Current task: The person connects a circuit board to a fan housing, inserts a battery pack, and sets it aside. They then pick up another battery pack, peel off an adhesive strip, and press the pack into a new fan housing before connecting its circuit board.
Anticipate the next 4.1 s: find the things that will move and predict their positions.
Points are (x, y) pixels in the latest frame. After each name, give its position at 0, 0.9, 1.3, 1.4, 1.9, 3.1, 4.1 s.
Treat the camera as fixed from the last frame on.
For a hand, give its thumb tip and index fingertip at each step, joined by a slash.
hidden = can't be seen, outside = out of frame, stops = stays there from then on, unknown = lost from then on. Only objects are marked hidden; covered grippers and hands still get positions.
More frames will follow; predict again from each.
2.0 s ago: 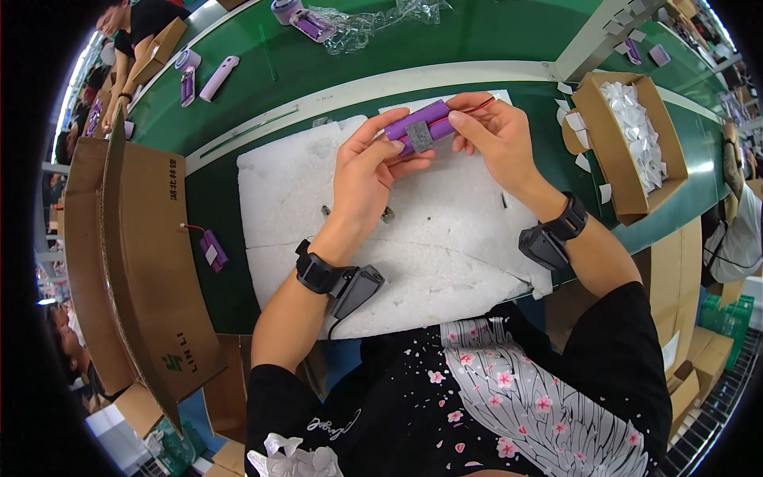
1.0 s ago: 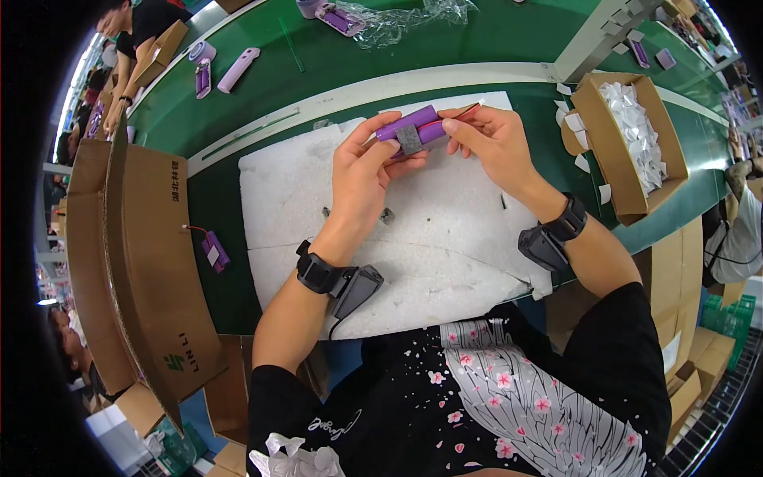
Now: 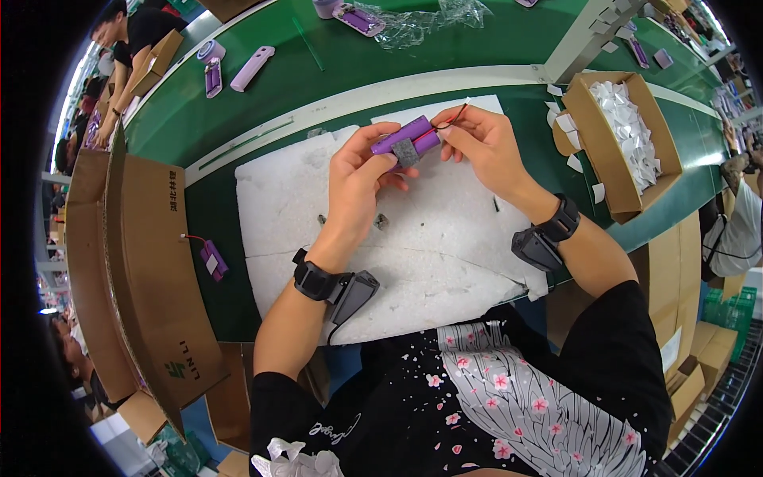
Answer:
purple battery pack with gray adhesive pad and wires: (405, 142) (404, 161) (408, 159) (408, 159) (406, 152) (410, 137) (415, 140)
left hand: (388, 156)/(397, 128) (385, 169)/(398, 145) (388, 169)/(403, 147) (390, 170)/(406, 147) (383, 159)/(403, 136) (386, 151)/(397, 119) (388, 153)/(402, 124)

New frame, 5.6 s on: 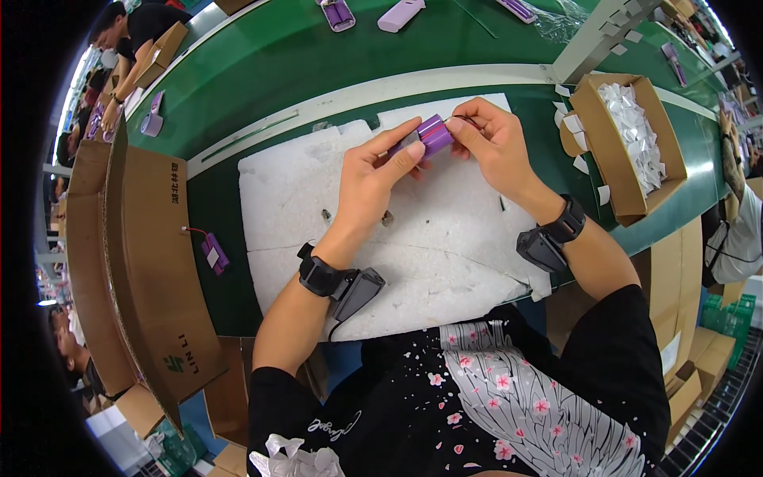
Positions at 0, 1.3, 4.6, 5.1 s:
purple battery pack with gray adhesive pad and wires: (420, 142) (418, 138) (401, 145) (401, 145)
left hand: (423, 148)/(420, 120) (415, 139)/(407, 128) (401, 143)/(393, 143) unknown

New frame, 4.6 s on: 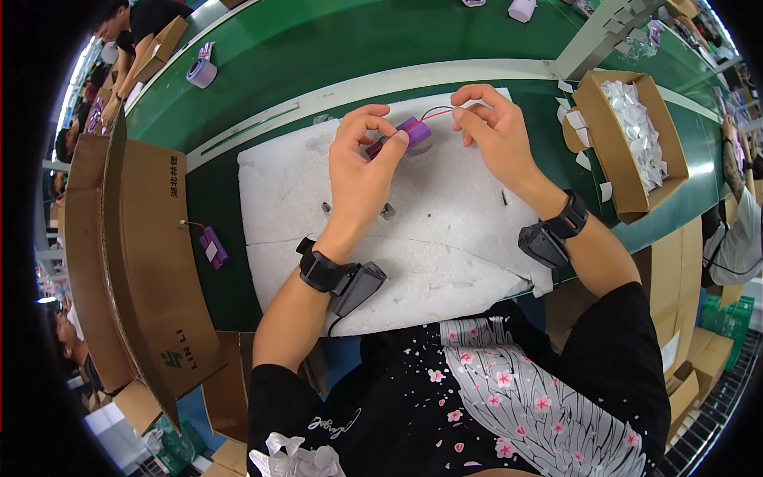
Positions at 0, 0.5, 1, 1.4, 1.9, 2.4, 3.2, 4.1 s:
purple battery pack with gray adhesive pad and wires: (401, 140) (400, 140) (402, 140) (403, 140) (407, 142) (418, 144) stops
right hand: (455, 113)/(452, 104) (455, 113)/(452, 105) (456, 113)/(452, 102) (457, 113)/(452, 103) (441, 139)/(437, 102) (438, 158)/(433, 122) (440, 154)/(443, 125) (439, 155)/(440, 126)

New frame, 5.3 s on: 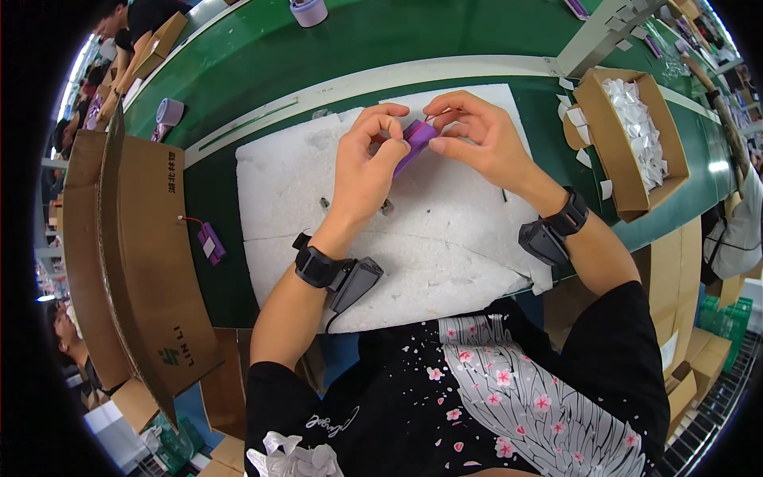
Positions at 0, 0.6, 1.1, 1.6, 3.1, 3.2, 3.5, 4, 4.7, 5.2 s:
purple battery pack with gray adhesive pad and wires: (409, 144) (409, 145) (405, 141) (411, 141) (424, 141) (424, 141) (425, 138) (425, 139) (412, 141) (409, 143)
left hand: (402, 143)/(398, 146) (406, 143)/(404, 144) (404, 140)/(404, 139) (406, 140)/(403, 138) (413, 154)/(407, 152) (413, 155)/(408, 153) (412, 151)/(408, 147) (413, 152)/(407, 148) (406, 150)/(403, 148) (406, 151)/(401, 150)
right hand: (437, 148)/(430, 116) (438, 136)/(434, 102) (435, 141)/(430, 100) (432, 152)/(427, 111) (440, 148)/(436, 112) (440, 147)/(436, 112) (441, 144)/(436, 110) (440, 141)/(437, 108) (438, 141)/(431, 113) (448, 122)/(441, 95)

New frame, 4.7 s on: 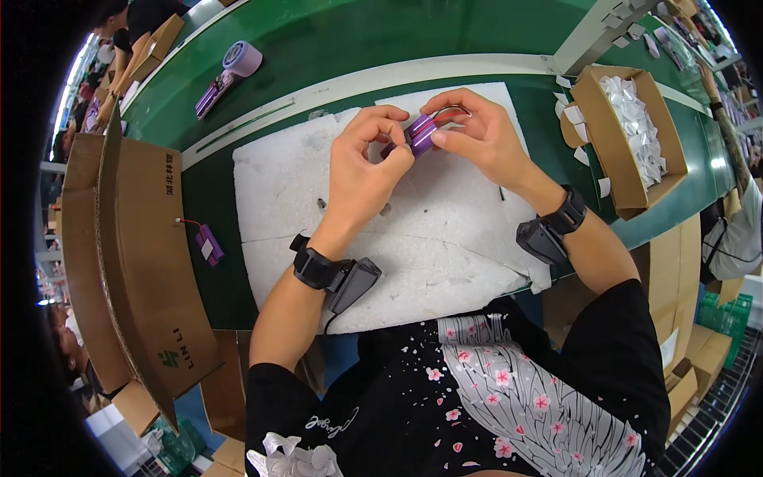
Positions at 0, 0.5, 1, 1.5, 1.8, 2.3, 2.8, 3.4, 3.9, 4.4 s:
purple battery pack with gray adhesive pad and wires: (410, 138) (407, 140) (413, 143) (412, 140) (403, 132) (419, 132) (422, 120) (423, 126) (412, 121) (410, 119)
left hand: (404, 148)/(401, 146) (404, 149)/(399, 148) (403, 151)/(398, 148) (401, 146)/(398, 144) (398, 143)/(395, 141) (407, 146)/(405, 121) (399, 128)/(409, 106) (402, 133)/(411, 110) (389, 129)/(398, 104) (386, 127)/(395, 102)
right hand: (436, 139)/(429, 110) (446, 119)/(439, 92) (446, 128)/(432, 101) (443, 126)/(429, 100) (439, 118)/(433, 82) (433, 143)/(414, 113) (438, 133)/(425, 86) (446, 124)/(422, 93) (450, 118)/(425, 91) (453, 109)/(444, 97)

